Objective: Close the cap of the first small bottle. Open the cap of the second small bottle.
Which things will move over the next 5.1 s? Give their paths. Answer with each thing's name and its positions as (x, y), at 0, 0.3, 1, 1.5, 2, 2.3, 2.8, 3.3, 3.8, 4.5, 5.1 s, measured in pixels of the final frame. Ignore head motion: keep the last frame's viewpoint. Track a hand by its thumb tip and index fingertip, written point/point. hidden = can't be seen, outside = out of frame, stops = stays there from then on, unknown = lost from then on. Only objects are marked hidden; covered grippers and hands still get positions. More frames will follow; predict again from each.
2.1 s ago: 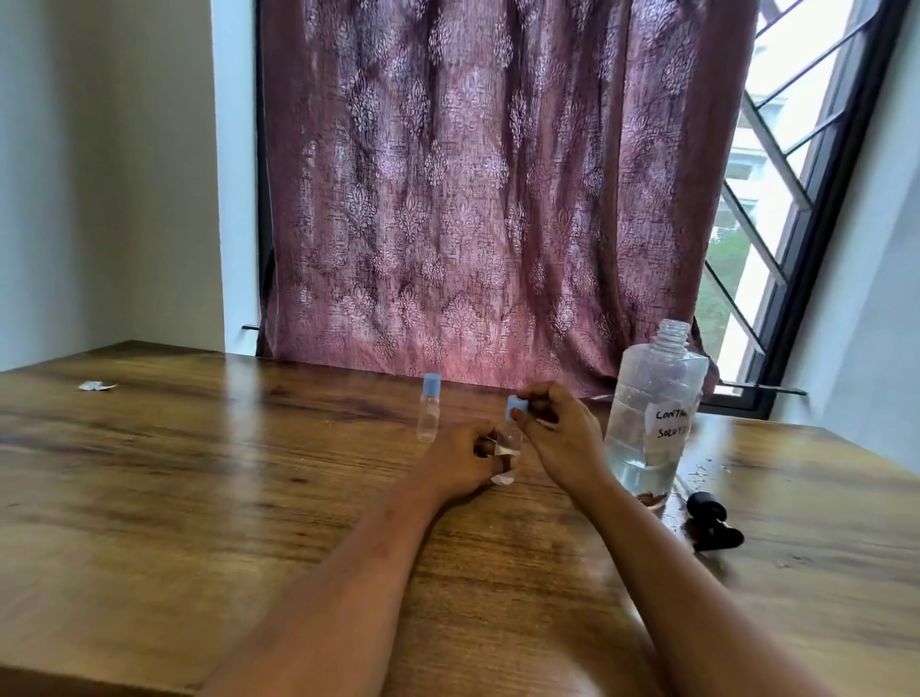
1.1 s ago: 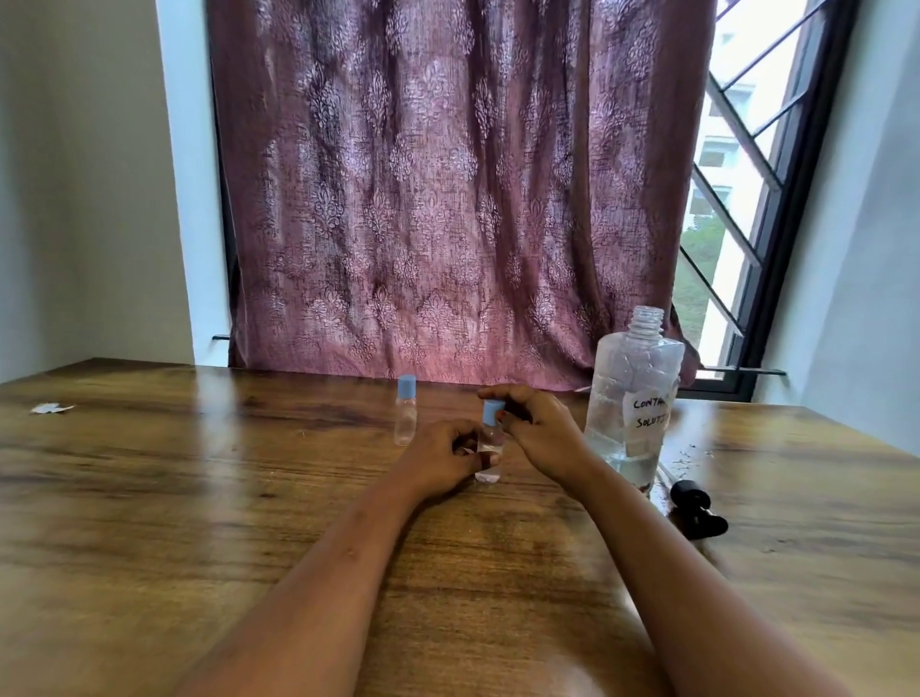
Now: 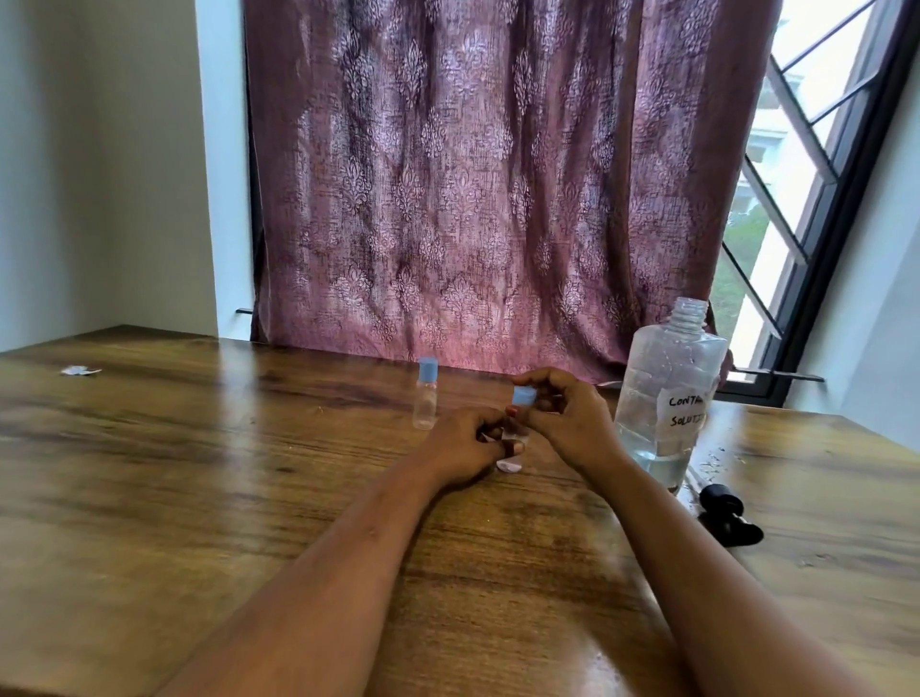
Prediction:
small clear bottle: (513, 443) (515, 443) (513, 444) (514, 443) (518, 443) (518, 436) (490, 408) (491, 394) stops
small blue cap: (523, 398) (520, 400) (518, 405) (518, 405) (527, 400) (526, 402) (499, 373) stops
small clear bottle: (424, 407) (424, 407) (424, 407) (424, 407) (424, 407) (424, 407) (426, 395) (427, 398) (496, 429) (505, 437) (501, 440)
small blue cap: (428, 371) (428, 371) (428, 371) (428, 371) (428, 371) (428, 371) (428, 370) (429, 370) (495, 386) (509, 396) (507, 399)
left hand: (523, 442)/(524, 426) (524, 444)/(525, 423) (526, 446)/(524, 424) (524, 445)/(522, 426) (525, 442)/(526, 429) (524, 466)/(517, 432) (439, 391)/(386, 360) (444, 401)/(415, 383) (494, 432)/(499, 412) (520, 443)/(504, 390) (514, 442)/(509, 404)
right hand: (508, 410)/(513, 384) (522, 371)/(513, 358) (520, 381)/(500, 383) (518, 391)/(501, 370) (513, 405)/(524, 360) (498, 434)/(514, 407) (481, 410)/(495, 380) (488, 368)/(527, 295) (488, 403)/(483, 371) (492, 403)/(499, 385) (501, 406)/(475, 370)

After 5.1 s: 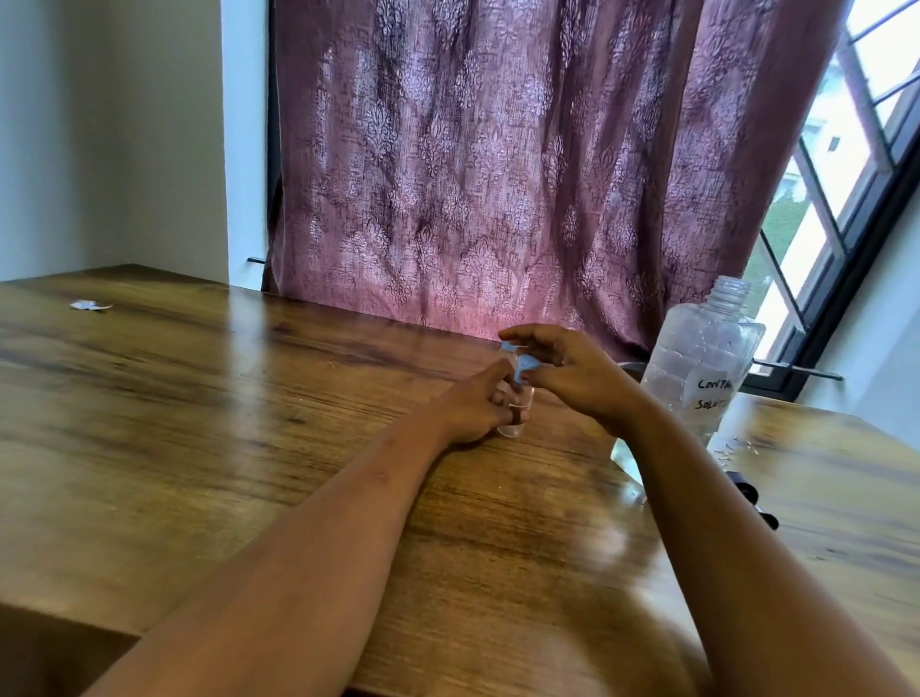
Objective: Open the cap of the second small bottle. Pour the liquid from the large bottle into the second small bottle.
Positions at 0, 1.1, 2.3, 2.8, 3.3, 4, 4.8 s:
small blue cap: (526, 368) (531, 365) (540, 411) stops
large clear labeled bottle: (696, 377) (696, 377) (696, 377) (687, 387) (656, 359) (660, 394) (652, 385)
left hand: (528, 413)/(526, 374) (528, 412)/(528, 384) (516, 399)/(514, 375) (540, 416)/(538, 390) (530, 414)/(532, 386) (532, 416)/(542, 378) (533, 412)/(542, 375)
right hand: (519, 374)/(496, 335) (507, 370)/(513, 357) (543, 409)/(547, 374) (660, 323)/(774, 300) (593, 373)/(684, 297) (620, 413)/(625, 325) (624, 416)/(604, 328)

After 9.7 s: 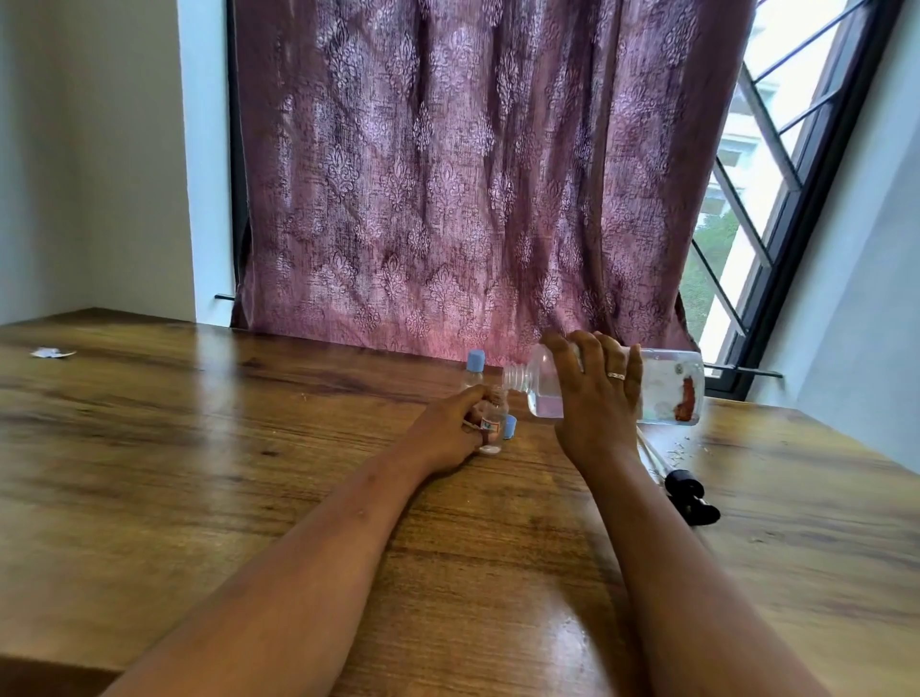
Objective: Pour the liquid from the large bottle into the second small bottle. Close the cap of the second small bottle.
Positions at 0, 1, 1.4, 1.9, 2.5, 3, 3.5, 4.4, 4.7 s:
large clear labeled bottle: (611, 384) (611, 384) (611, 384) (612, 382) (612, 383) (609, 387) (589, 371) (603, 384) (620, 384)
right hand: (583, 420)/(548, 336) (580, 423)/(551, 336) (579, 420)/(551, 338) (576, 420)/(551, 338) (578, 420)/(550, 337) (581, 419)/(553, 335) (536, 379)/(605, 303) (571, 364)/(653, 317) (602, 357)/(684, 313)

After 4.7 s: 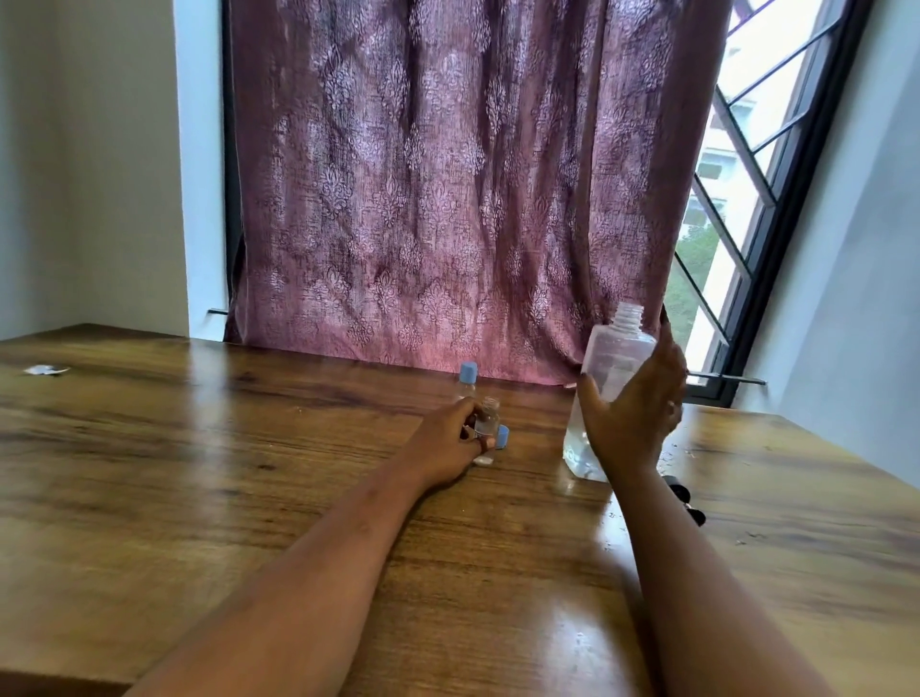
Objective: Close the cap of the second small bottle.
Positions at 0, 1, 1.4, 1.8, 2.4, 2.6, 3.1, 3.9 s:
small blue cap: (502, 435) (522, 377) (493, 387) (500, 392) (502, 397) stops
right hand: (590, 368)/(667, 325) (517, 379)/(515, 359) (489, 393)/(499, 382) (502, 398)/(497, 380) (489, 408)/(493, 393) (499, 407)/(488, 385) (479, 420)/(506, 386) (505, 369)/(491, 357)

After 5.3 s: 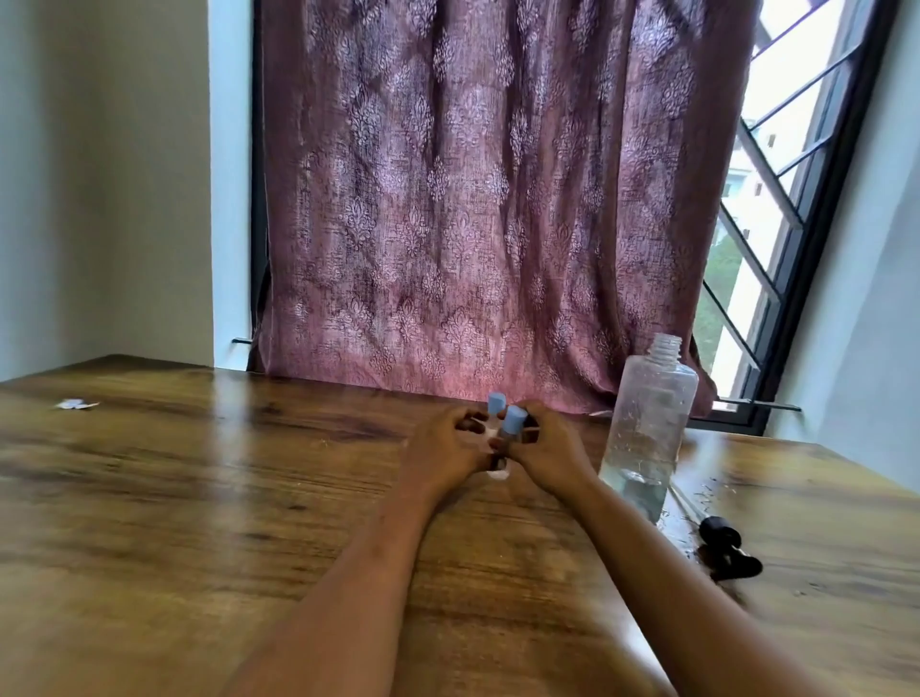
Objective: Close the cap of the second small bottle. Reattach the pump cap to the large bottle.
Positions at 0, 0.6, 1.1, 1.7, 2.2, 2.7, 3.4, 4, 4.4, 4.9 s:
small clear bottle: (503, 453) (438, 431) stops
small blue cap: (513, 420) (443, 402) stops
large clear labeled bottle: (648, 428) (648, 428) (648, 428) (660, 425) (635, 427) (599, 439) (597, 439) (596, 442) (605, 445) (615, 446)
black pump cap with tube: (720, 536) (720, 536) (720, 536) (720, 536) (725, 502) (908, 116) (763, 157) (644, 309) (648, 316) (664, 318)
left hand: (516, 463)/(494, 422) (429, 435)/(424, 419) (474, 439)/(464, 415) (714, 442)/(643, 363) (673, 415)/(620, 361) (646, 430)/(588, 362) (637, 424)/(575, 354) (639, 423)/(582, 357) (644, 423)/(587, 354) (650, 427)/(603, 363)
right hand: (490, 443)/(502, 417) (432, 426)/(439, 378) (648, 480)/(648, 483) (714, 527)/(697, 499) (720, 505)/(707, 494) (751, 204)/(759, 180) (687, 235)/(682, 219) (606, 321)/(606, 282) (580, 318)/(594, 319) (597, 325)/(616, 330)

